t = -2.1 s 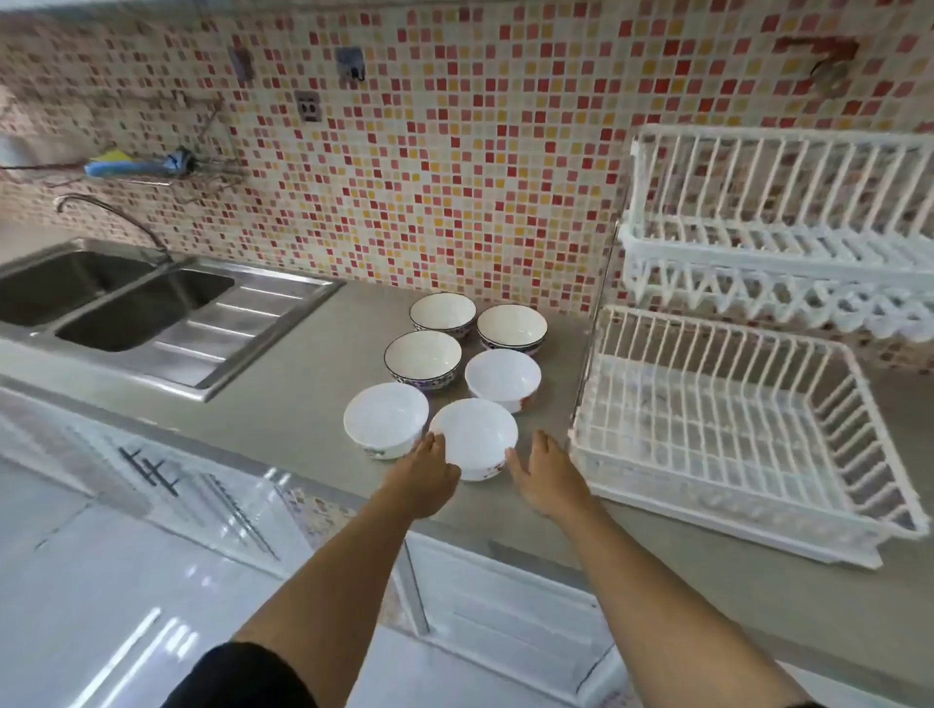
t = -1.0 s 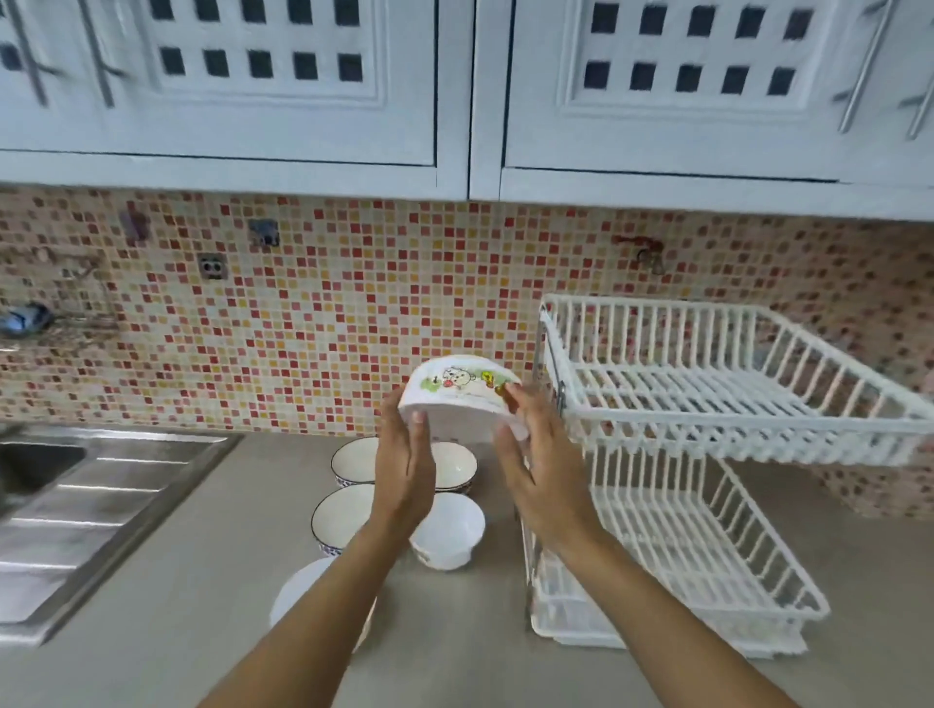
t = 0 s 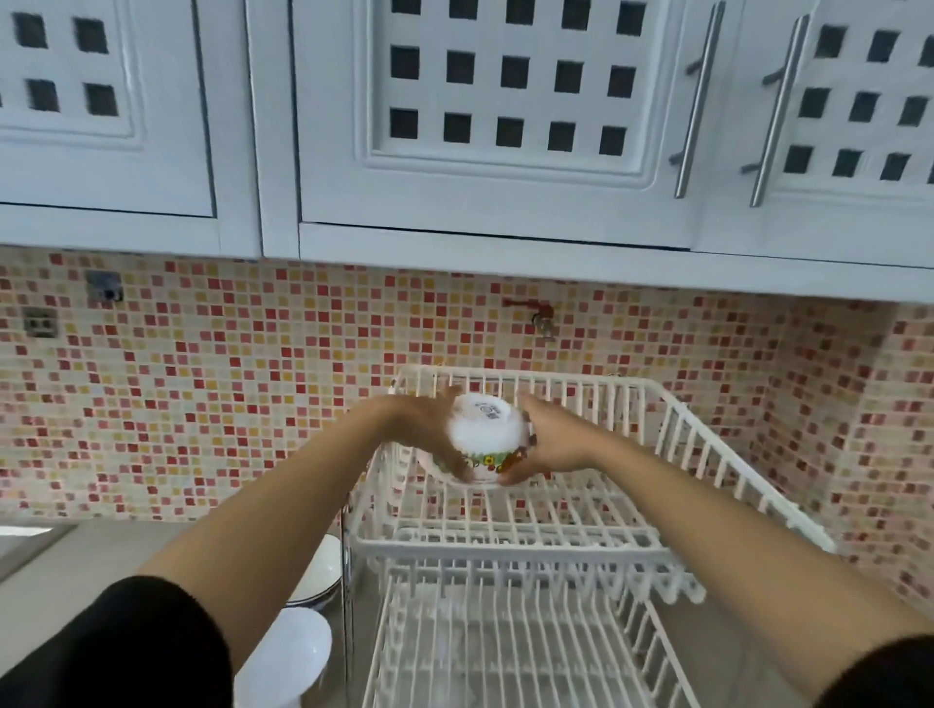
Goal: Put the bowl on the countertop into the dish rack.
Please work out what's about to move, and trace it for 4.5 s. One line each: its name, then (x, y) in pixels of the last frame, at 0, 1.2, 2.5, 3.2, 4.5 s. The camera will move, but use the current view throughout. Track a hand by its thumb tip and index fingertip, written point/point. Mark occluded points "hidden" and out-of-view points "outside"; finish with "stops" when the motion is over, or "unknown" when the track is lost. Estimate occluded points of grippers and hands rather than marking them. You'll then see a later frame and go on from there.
white bowl with brown bear print: outside outside outside outside (485, 450)
left hand: (471, 481)/(471, 393) (145, 520)/(149, 475) outside outside (483, 497)/(452, 401)
right hand: (497, 485)/(507, 403) (146, 527)/(186, 437) outside outside/(127, 659) (501, 491)/(509, 404)

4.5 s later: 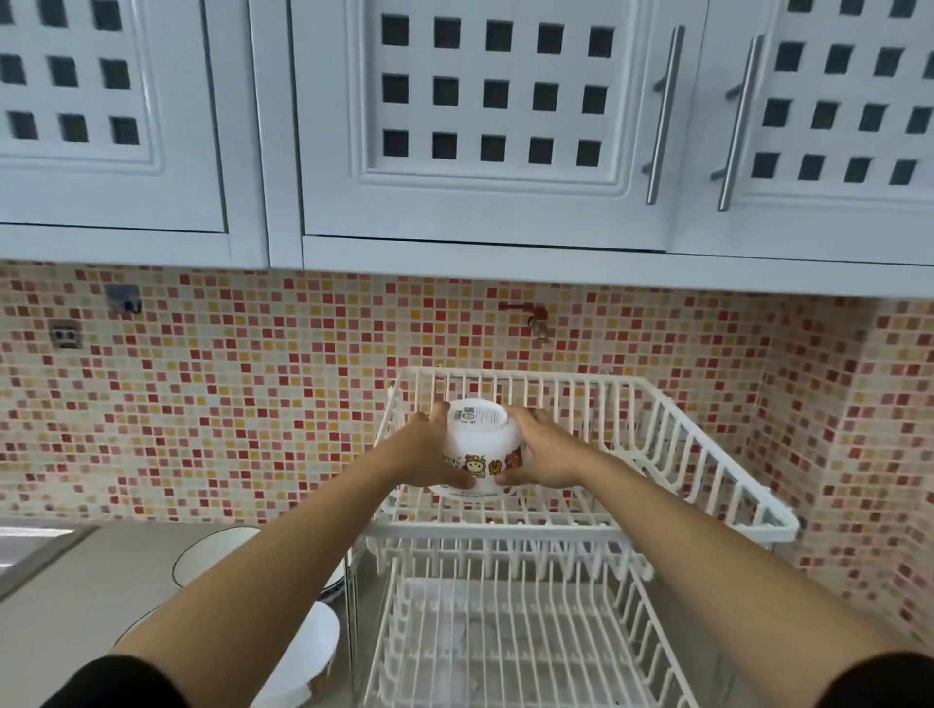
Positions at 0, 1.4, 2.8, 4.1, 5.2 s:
white bowl with brown bear print: (479, 444) (394, 454) stops
white bowl with brown bear print: (299, 652) (293, 652) (179, 664) (475, 449) (471, 448)
left hand: (477, 487)/(448, 399) (201, 674)/(218, 684) outside/(88, 628) (474, 511)/(444, 394) (105, 537)/(107, 491)
right hand: (494, 481)/(501, 401) (285, 650)/(329, 630) outside/(200, 643) (499, 516)/(504, 394) (156, 576)/(216, 502)

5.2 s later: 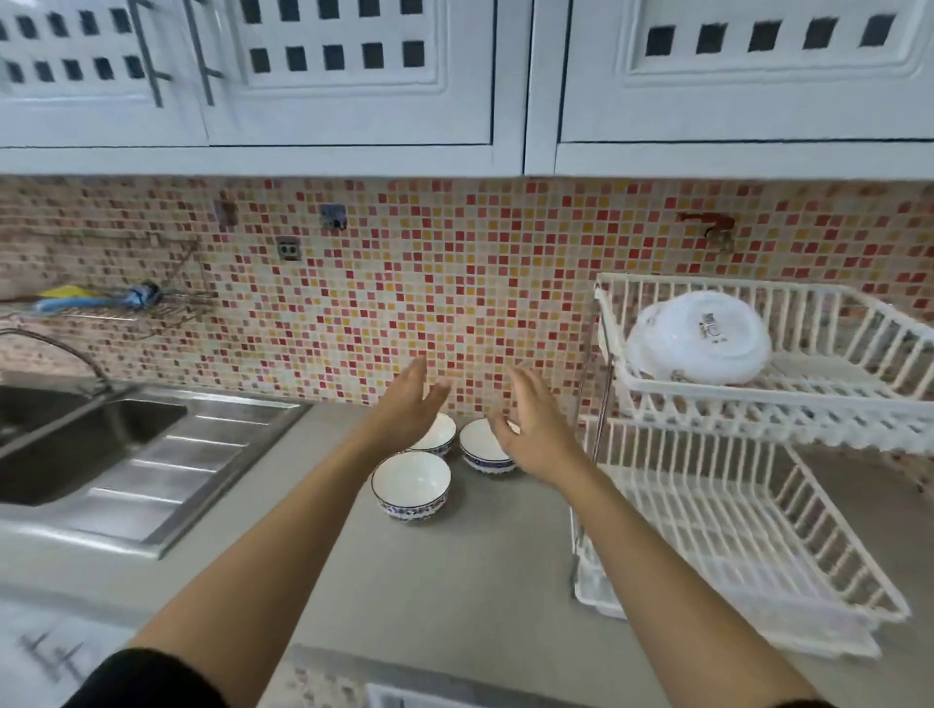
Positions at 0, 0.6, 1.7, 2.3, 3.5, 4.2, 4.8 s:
blue floral ceramic bowl: (410, 485) (410, 485) (418, 459) (567, 305) (873, 328) (858, 347) (830, 357)
left hand: (451, 376)/(429, 349) (394, 477)/(376, 464) (365, 464)/(374, 442) (498, 278)/(515, 271) (877, 355)/(810, 314) (850, 372)/(800, 309) (693, 253)/(677, 260)
right hand: (488, 406)/(508, 362) (446, 480)/(474, 464) (452, 465)/(453, 454) (654, 306)/(657, 302) (899, 373)/(847, 308) (888, 394)/(840, 324) (749, 268)/(751, 232)

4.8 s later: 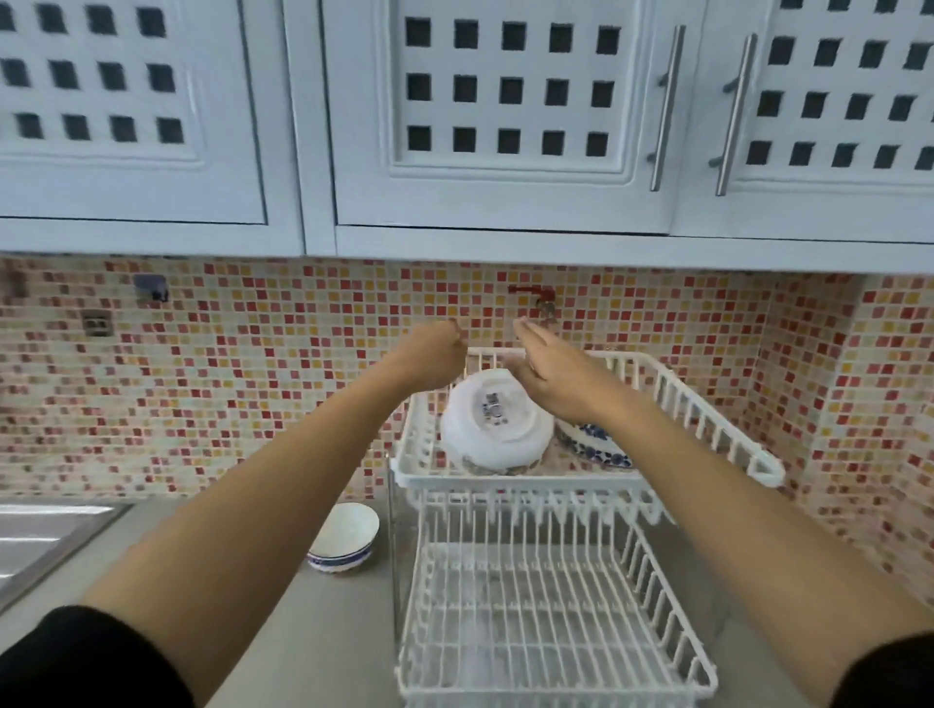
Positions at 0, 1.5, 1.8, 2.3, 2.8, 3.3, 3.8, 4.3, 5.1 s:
ceramic bowl with blue patterned bands: (341, 536) (338, 528) (338, 541) (271, 601) (137, 492) (264, 365) (628, 339) (638, 378) (623, 407)
left hand: (460, 339)/(455, 344) (307, 538)/(301, 549) (307, 542)/(295, 558) (211, 601)/(213, 601) (45, 488)/(81, 481) (179, 364)/(234, 353) (625, 382)/(584, 288) (631, 406)/(619, 337) (620, 430)/(597, 353)
right hand: (501, 355)/(514, 317) (358, 535)/(383, 540) (360, 557)/(381, 552) (305, 621)/(324, 586) (194, 445)/(234, 420) (324, 421)/(372, 321) (664, 391)/(660, 276) (669, 424)/(650, 330) (664, 444)/(627, 369)

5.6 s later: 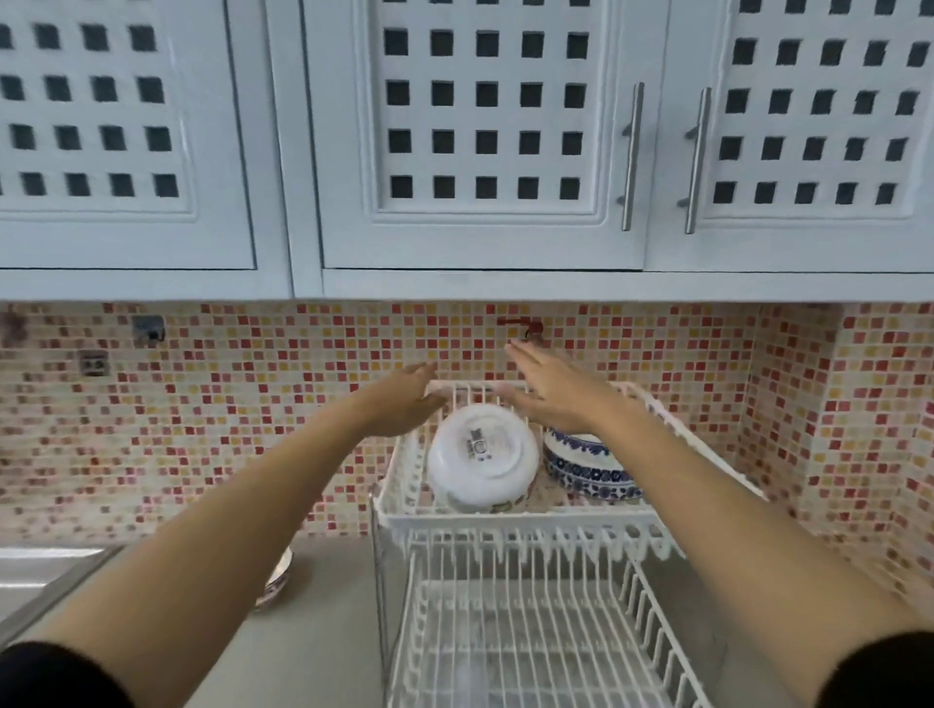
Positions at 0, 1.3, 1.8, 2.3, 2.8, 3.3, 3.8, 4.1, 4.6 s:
blue floral ceramic bowl: (273, 577) (273, 577) (252, 576) (242, 636) (193, 597) (217, 390) (558, 303) (639, 375) (633, 429)
left hand: (450, 391)/(435, 359) (190, 580)/(171, 590) (213, 591)/(196, 581) (186, 674)/(176, 654) (135, 651)/(120, 572) (108, 377)/(204, 370) (499, 295)/(502, 288) (641, 400)/(591, 340) (630, 483)/(598, 372)
right hand: (494, 387)/(505, 342) (270, 552)/(298, 545) (285, 573)/(300, 574) (285, 637)/(296, 635) (255, 598)/(271, 574) (280, 374)/(290, 368) (613, 329)/(610, 262) (692, 416)/(675, 327) (666, 489)/(651, 367)

